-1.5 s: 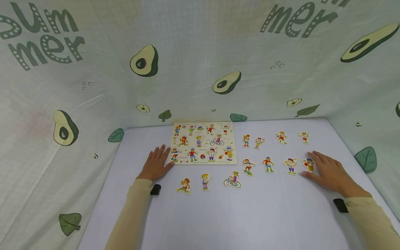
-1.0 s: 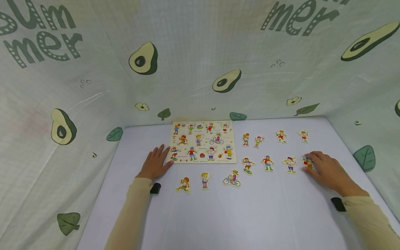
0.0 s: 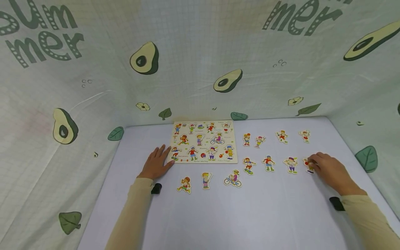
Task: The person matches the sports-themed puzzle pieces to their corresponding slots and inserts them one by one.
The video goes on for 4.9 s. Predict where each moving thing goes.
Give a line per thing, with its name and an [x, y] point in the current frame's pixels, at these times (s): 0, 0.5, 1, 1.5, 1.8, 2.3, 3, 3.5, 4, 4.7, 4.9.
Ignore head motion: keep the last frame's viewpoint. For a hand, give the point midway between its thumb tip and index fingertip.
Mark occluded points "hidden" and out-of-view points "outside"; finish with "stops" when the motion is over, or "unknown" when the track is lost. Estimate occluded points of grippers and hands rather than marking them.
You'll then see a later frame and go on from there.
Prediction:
basketball player puzzle piece: [310, 165] [303, 161] [283, 158] [257, 154] [245, 153] [233, 150] stops
right hand: [315, 166] [309, 162] [288, 158] [261, 154] [248, 152] [235, 151] [229, 150] [230, 151] [233, 150] [268, 155] [280, 158]

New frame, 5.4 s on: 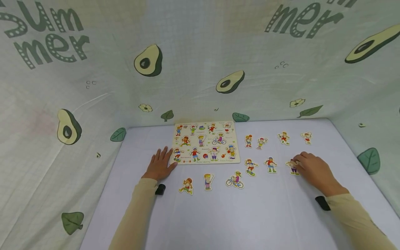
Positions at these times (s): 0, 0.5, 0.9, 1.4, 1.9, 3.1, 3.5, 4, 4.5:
child in white shirt and purple shorts puzzle piece: [293, 166] [293, 167] [293, 167] [293, 167] [283, 162] [240, 154] [230, 153] [221, 152] [215, 152]
right hand: [299, 167] [297, 167] [296, 169] [296, 168] [285, 162] [241, 154] [229, 154] [221, 153] [215, 153]

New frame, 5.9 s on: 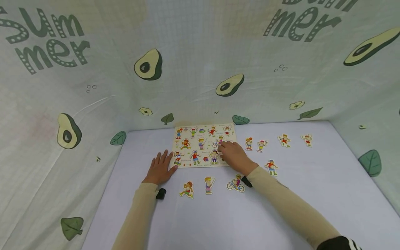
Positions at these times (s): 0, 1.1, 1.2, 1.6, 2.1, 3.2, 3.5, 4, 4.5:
skater in red shirt and blue pants puzzle piece: [271, 167] [271, 167] [271, 167] [271, 168] [270, 167] [235, 158] [222, 157] [208, 157] [197, 157]
right hand: [221, 156] [271, 167] [273, 169] [274, 169] [273, 168] [237, 159] [223, 160] [209, 158] [198, 157]

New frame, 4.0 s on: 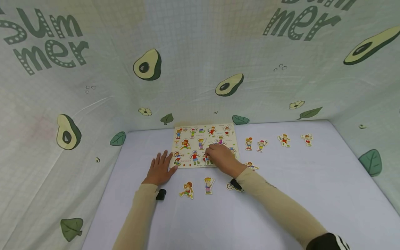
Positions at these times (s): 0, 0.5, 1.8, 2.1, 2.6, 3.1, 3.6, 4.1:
skater in red shirt and blue pants puzzle piece: [208, 157] [197, 157] stops
right hand: [208, 158] [198, 157] [194, 158] [204, 155] [234, 158] [252, 169] [253, 171] [250, 164]

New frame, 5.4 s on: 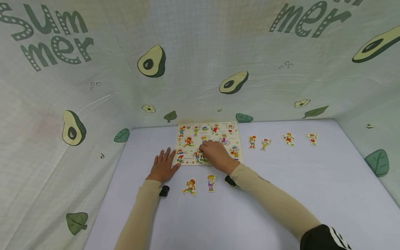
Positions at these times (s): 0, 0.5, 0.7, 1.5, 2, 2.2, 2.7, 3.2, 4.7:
skateboarder puzzle piece: [203, 156] [189, 155] [185, 155] [181, 155] stops
right hand: [201, 155] [187, 154] [184, 153] [179, 153] [178, 154] [178, 153] [192, 153] [218, 160] [241, 185]

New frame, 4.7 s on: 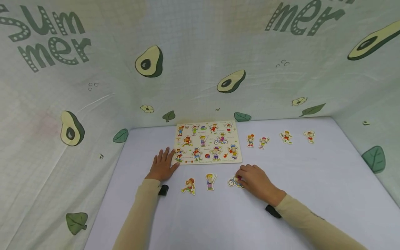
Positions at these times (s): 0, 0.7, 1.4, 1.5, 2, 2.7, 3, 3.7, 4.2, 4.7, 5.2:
bicycle rider puzzle piece: [237, 181] [237, 180] [238, 159] [237, 156] [229, 143] [222, 138] stops
right hand: [240, 183] [238, 182] [240, 161] [239, 158] [230, 145] [221, 139] [220, 139] [220, 141] [219, 152] [214, 182] [210, 185]

